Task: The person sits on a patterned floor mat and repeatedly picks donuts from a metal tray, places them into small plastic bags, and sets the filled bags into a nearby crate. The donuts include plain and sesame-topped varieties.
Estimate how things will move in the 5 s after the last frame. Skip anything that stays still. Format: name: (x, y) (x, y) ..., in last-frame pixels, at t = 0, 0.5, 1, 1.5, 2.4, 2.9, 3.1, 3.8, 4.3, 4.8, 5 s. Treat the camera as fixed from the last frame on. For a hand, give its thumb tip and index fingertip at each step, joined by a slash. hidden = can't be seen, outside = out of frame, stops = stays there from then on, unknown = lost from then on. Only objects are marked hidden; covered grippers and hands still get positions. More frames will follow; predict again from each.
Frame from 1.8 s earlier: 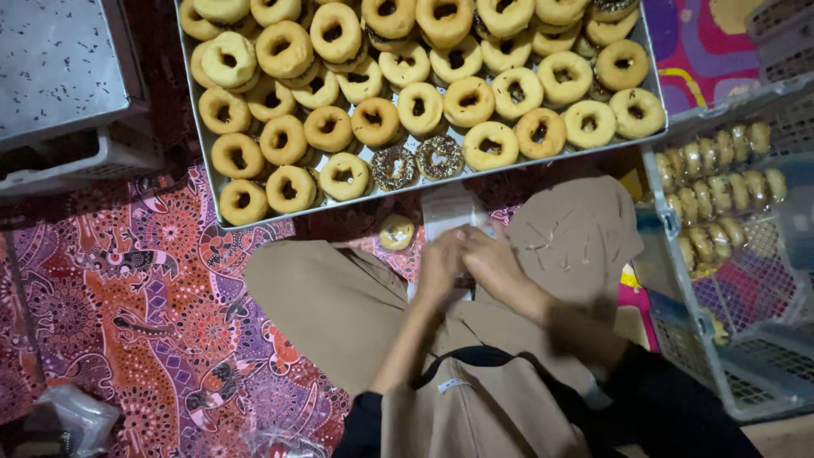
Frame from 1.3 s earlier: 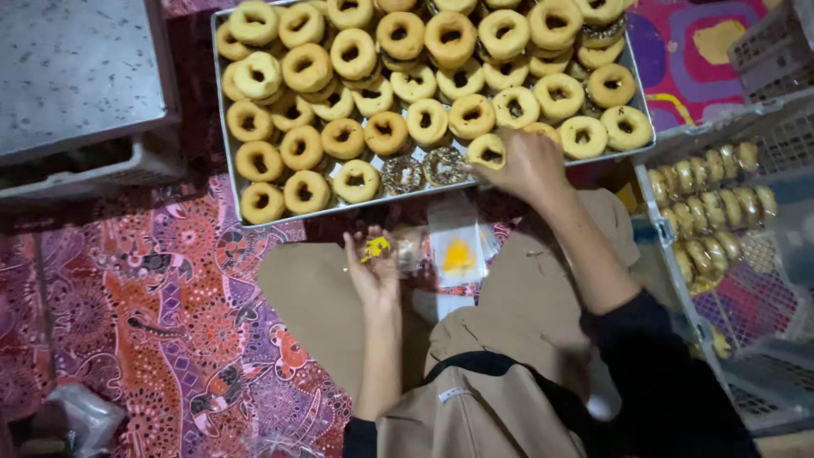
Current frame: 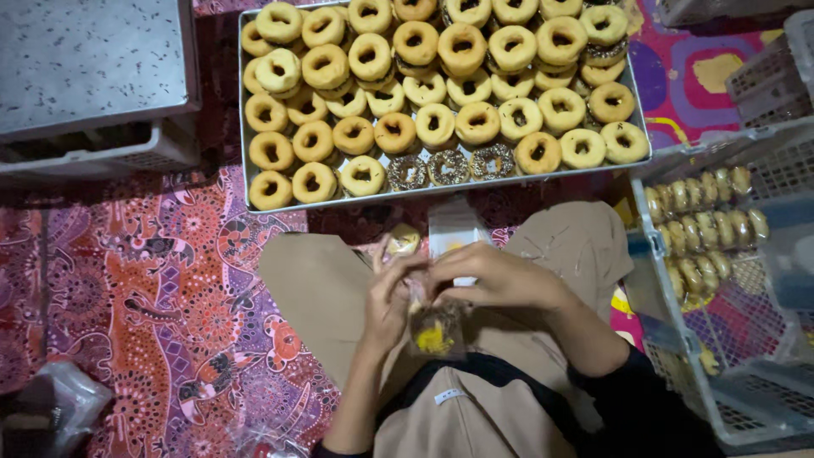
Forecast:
pale sprinkled donut: (435, 331) (433, 277) (393, 270) (388, 276) (346, 285) (414, 237) stops
clear bag with yellow logo: (434, 326) (434, 276) (396, 271) (387, 277) (348, 284) (414, 236) stops
golden sprinkled donut: (537, 153) (537, 153) (537, 153) (537, 153) (537, 153) (537, 153) (537, 153) (544, 157) (422, 255) (426, 258) (471, 314)
clear bag with yellow logo: hidden hidden hidden hidden hidden (458, 259) (466, 262) (394, 246) (421, 252) (426, 258) (468, 308)
left hand: (414, 280)/(410, 262) (428, 305)/(421, 291) (396, 303)/(393, 292) (375, 294)/(376, 287) (330, 296)/(329, 304) (402, 239)/(387, 225) (469, 248)/(469, 242) (356, 236)/(373, 230) (387, 248)/(398, 212) (416, 258)/(432, 246) (454, 293)/(443, 283)
right hand: (453, 300)/(444, 289) (450, 321)/(438, 304) (460, 271)/(451, 249) (490, 238)/(490, 222) (410, 277)/(407, 280) (454, 251)/(459, 249) (475, 261)/(467, 252) (526, 169)/(561, 146) (443, 276)/(444, 238) (459, 287)/(444, 273) (489, 276)/(479, 261)

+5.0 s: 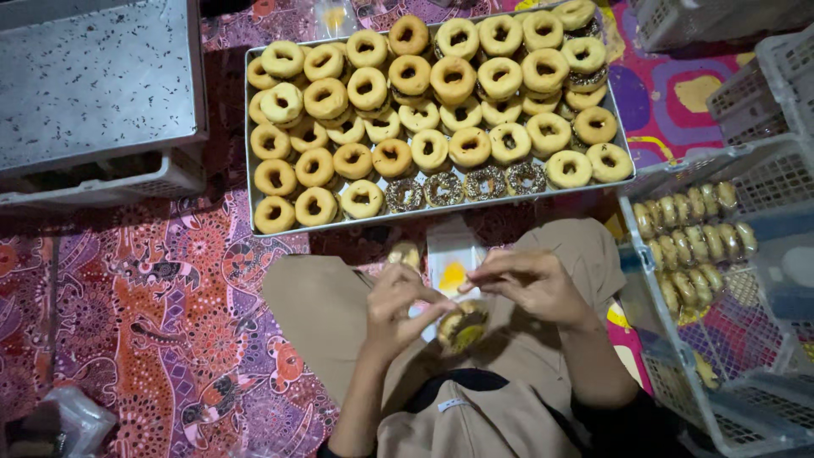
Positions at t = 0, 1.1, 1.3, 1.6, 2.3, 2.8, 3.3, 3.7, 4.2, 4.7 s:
donut in clear wrapper: hidden hidden hidden hidden (410, 283) (692, 298) (721, 288) hidden hidden hidden
pale sprinkled donut: (403, 257) (403, 257) (403, 257) (403, 257) (413, 274) (696, 292) (729, 282) hidden hidden hidden
clear bag with yellow logo: (403, 257) (403, 257) (403, 257) (403, 257) (413, 274) (696, 292) (729, 282) hidden hidden hidden
golden sprinkled donut: (462, 327) (416, 331) (384, 322) (351, 324) (409, 277) (686, 294) (728, 281) hidden hidden hidden
clear bag with yellow logo: (460, 322) (415, 325) (383, 316) (354, 323) (410, 276) (691, 292) (732, 280) hidden hidden hidden
clear bag with yellow logo: hidden hidden hidden hidden hidden hidden hidden hidden (458, 279) (524, 247)
left hand: (447, 307)/(436, 298) (386, 298)/(385, 301) (351, 292)/(353, 296) (329, 332)/(328, 340) (408, 268)/(390, 283) (560, 332)/(511, 262) (553, 339)/(565, 324) (310, 360)/(311, 348) (309, 335)/(255, 336) (517, 284)/(499, 253)
right hand: (480, 290)/(469, 275) (418, 321)/(413, 294) (392, 284)/(390, 282) (371, 322)/(374, 316) (403, 276)/(424, 265) (667, 304)/(716, 291) (702, 279)/(756, 260) (727, 290)/(713, 277) (459, 267)/(461, 266) (500, 291)/(508, 258)

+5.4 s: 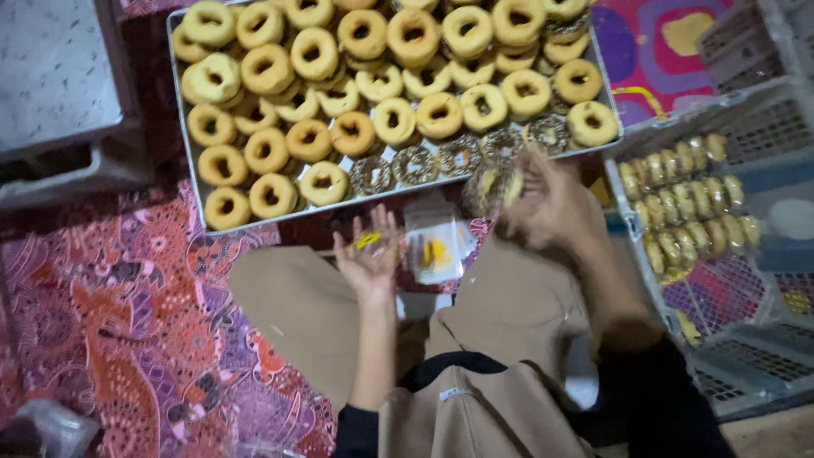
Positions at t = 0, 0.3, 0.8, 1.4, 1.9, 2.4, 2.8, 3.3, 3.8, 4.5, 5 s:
pale sprinkled donut: (493, 188) (416, 256) (393, 253) (393, 266) (417, 292) (375, 309) (346, 290) (372, 232) stops
clear bag with yellow logo: (370, 243) (387, 243) (383, 254) (390, 266) (417, 295) (373, 304) (347, 290) (372, 232) stops
pale sprinkled donut: (591, 123) (591, 123) (591, 123) (591, 123) (591, 123) (591, 123) (591, 123) (591, 123) (591, 123) (582, 116) (398, 261)
clear bag with yellow logo: hidden hidden hidden hidden hidden hidden hidden (435, 247) (478, 228) (382, 242) (390, 260)
left hand: (334, 236)/(355, 217) (357, 246)/(368, 215) (326, 243)/(332, 231) (363, 271)/(357, 235) (428, 329)/(408, 326) (334, 265)/(341, 261) (322, 298)/(317, 305) (387, 229)/(375, 228) (425, 235)/(425, 230) (350, 234)/(358, 224) (356, 255)/(364, 215)
right hand: (500, 212)/(518, 161) (430, 284)/(434, 255) (417, 275)/(421, 251) (409, 286)/(405, 274) (440, 332)/(431, 316) (436, 281)/(425, 264) (364, 290)/(367, 292) (424, 247)/(428, 245) (497, 254)/(485, 226) (568, 126)/(604, 106) (413, 282)/(423, 246)

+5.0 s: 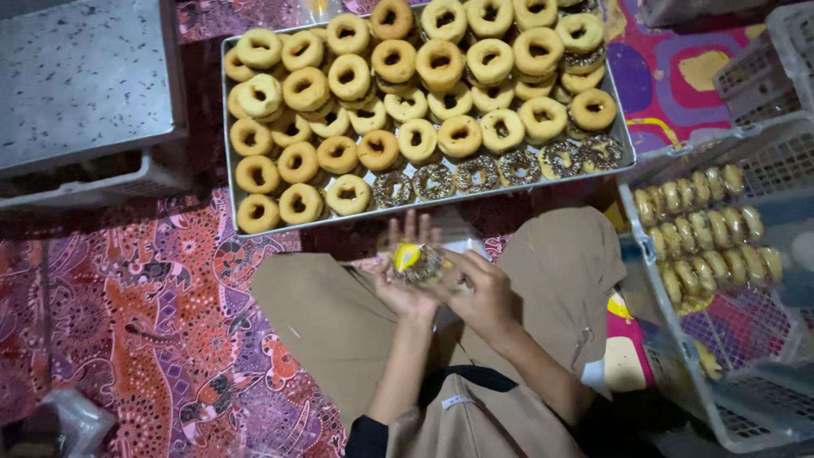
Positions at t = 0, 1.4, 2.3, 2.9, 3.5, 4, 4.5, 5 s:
pale sprinkled donut: (420, 263) (367, 304) (387, 246) (378, 244) stops
clear bag with yellow logo: (413, 261) (368, 307) (387, 246) (378, 244) stops
pale sprinkled donut: (347, 195) (347, 195) (347, 195) (347, 195) (356, 215) (351, 263) (415, 319) (392, 281)
clear bag with yellow logo: hidden hidden (448, 266) (450, 241) (302, 278) (359, 265) (416, 311) (394, 284)
left hand: (380, 256)/(389, 220) (364, 310)/(354, 309) (376, 247)/(363, 247) (405, 265)/(380, 243) (271, 278)/(295, 245) (352, 268)/(333, 233) (405, 309)/(394, 300) (401, 306)/(388, 308)
right hand: (433, 285)/(444, 251) (504, 233)/(495, 218) (447, 259)/(449, 254) (426, 284)/(426, 261) (362, 241)/(367, 189) (385, 282)/(390, 256) (442, 282)/(442, 258) (418, 299)/(412, 288)

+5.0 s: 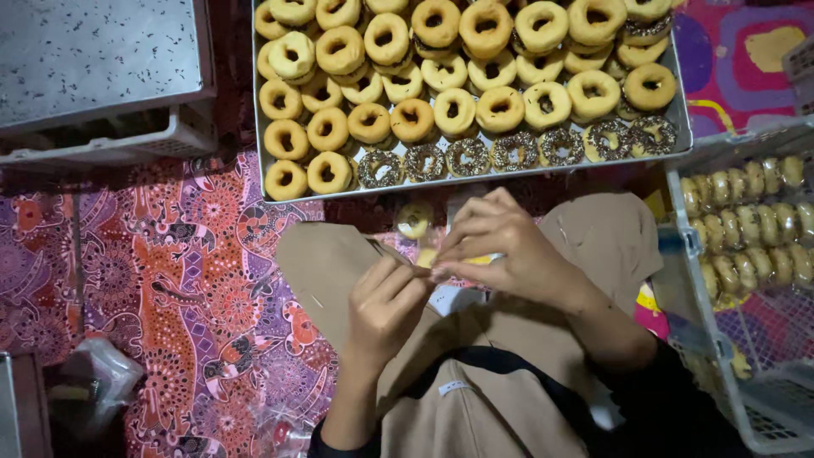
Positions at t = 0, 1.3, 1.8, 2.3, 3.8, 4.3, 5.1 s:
pale sprinkled donut: hidden hidden hidden hidden (401, 356) (776, 303) (741, 334)
clear bag with yellow logo: hidden hidden hidden hidden (401, 356) (776, 303) (741, 334)
pale sprinkled donut: (413, 220) (413, 220) (413, 220) (413, 220) (417, 341) outside (789, 330)
clear bag with yellow logo: (413, 220) (413, 220) (413, 220) (413, 220) (417, 341) outside (789, 330)
pale sprinkled donut: (427, 258) (405, 260) (397, 308) (354, 276) (377, 333) (793, 294) (770, 327)
clear bag with yellow logo: (429, 262) (410, 265) (399, 300) (356, 277) (374, 334) (784, 295) (762, 327)
left hand: (435, 285)/(423, 286) (403, 295)/(406, 275) (365, 255)/(366, 259) (337, 287)/(337, 294) (414, 361)/(362, 300) (541, 297)/(525, 247) (477, 283)/(482, 273)
right hand: (452, 279)/(447, 268) (444, 295)/(436, 288) (417, 277)/(404, 250) (403, 283)/(405, 292) (402, 375)/(371, 322) (726, 306)/(786, 290) (714, 329)/(769, 331)

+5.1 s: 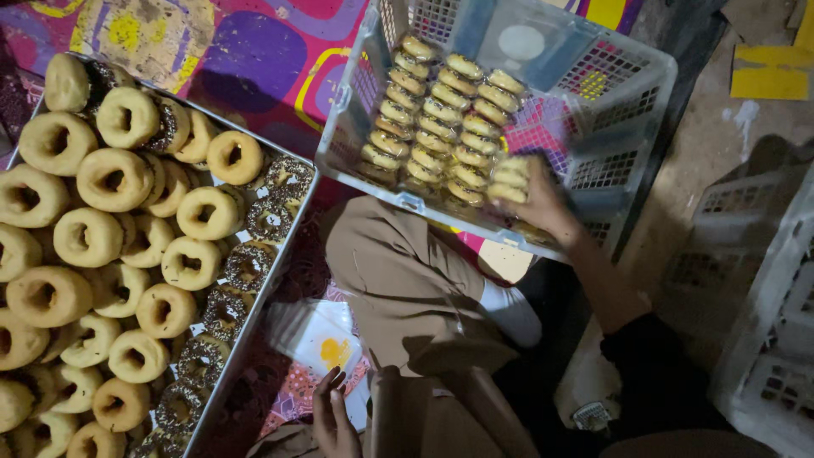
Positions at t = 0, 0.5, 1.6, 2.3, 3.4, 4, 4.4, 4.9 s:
pale sprinkled donut: (511, 178) (494, 189) hidden hidden hidden hidden hidden hidden
clear bag with yellow logo: (511, 178) (494, 189) hidden hidden hidden hidden hidden hidden
pale sprinkled donut: (514, 165) (499, 174) hidden hidden hidden hidden hidden hidden
clear bag with yellow logo: (514, 165) (499, 174) hidden hidden hidden hidden hidden hidden
clear bag with yellow logo: hidden hidden hidden (324, 333) outside outside outside outside
left hand: (334, 393)/(332, 373) (331, 398)/(331, 378) (340, 384)/(337, 369) (333, 351)/(321, 356) outside outside outside outside
right hand: (496, 201)/(520, 162) (506, 207)/(490, 157) (489, 203)/(497, 166) (314, 327)/(313, 322) outside outside outside outside

